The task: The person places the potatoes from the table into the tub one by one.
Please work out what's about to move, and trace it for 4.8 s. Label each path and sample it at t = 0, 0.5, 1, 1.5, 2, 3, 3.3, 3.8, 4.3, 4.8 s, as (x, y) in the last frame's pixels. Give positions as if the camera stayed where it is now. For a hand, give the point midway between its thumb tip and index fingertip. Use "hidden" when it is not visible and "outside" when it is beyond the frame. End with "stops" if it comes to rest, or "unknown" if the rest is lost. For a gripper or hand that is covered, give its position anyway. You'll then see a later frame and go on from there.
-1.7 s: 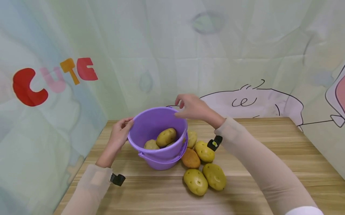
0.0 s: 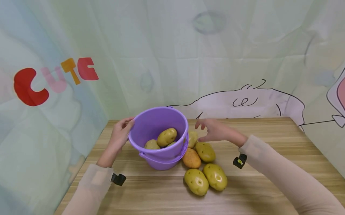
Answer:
yellow potato: (205, 152) (205, 152) (205, 151) (204, 150) (204, 150) (209, 143) (211, 141) (212, 137) (211, 132) (208, 123)
right hand: (191, 134) (192, 142) (193, 147) (192, 151) (192, 152) (197, 143) (198, 140) (199, 136) (198, 131) (194, 122)

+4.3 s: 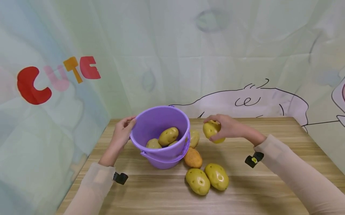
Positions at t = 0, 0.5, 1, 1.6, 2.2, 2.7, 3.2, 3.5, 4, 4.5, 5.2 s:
yellow potato: (213, 131) (210, 123) (202, 116) (193, 115) (180, 119) (172, 123) (166, 127) (164, 144) stops
right hand: (200, 130) (196, 121) (188, 115) (178, 113) (166, 118) (159, 123) (154, 128) (156, 126) (160, 124) (169, 122) (181, 126)

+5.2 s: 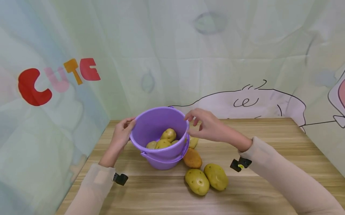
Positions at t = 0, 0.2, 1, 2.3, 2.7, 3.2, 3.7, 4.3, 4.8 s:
yellow potato: (216, 177) (216, 177) (216, 177) (214, 176) (214, 176) (216, 171) (219, 163) (221, 152) (218, 141)
right hand: (180, 126) (185, 130) (198, 162) (202, 178) (203, 177) (203, 172) (206, 164) (207, 153) (204, 140)

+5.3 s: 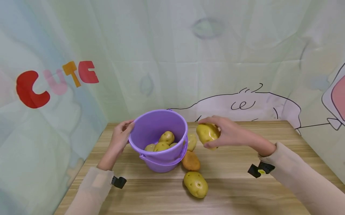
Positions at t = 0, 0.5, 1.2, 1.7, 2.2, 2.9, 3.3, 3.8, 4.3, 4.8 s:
yellow potato: (208, 134) (198, 127) (181, 119) (174, 120) (174, 137) stops
right hand: (194, 134) (184, 126) (168, 118) (162, 120) (166, 118) (184, 119) (186, 134) (186, 147) (183, 154) (180, 156)

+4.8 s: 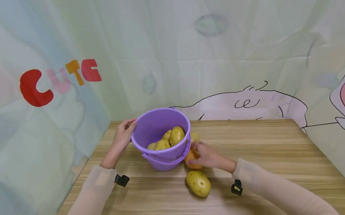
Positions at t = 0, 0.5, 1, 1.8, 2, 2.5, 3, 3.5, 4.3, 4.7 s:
orange-brown potato: (194, 159) (193, 159) (194, 158) (200, 155) (202, 153) (207, 149) (210, 141) (210, 131) (203, 118) (197, 116)
right hand: (183, 155) (181, 156) (182, 155) (189, 152) (191, 150) (196, 146) (199, 137) (198, 127) (192, 114) (186, 112)

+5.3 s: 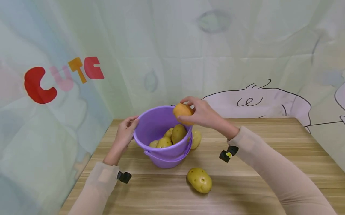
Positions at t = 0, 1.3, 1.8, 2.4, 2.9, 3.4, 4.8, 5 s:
orange-brown potato: (184, 114) (166, 142) stops
right hand: (173, 111) (184, 116) (190, 127) (193, 141) (189, 154) (189, 165) (186, 176) (187, 173)

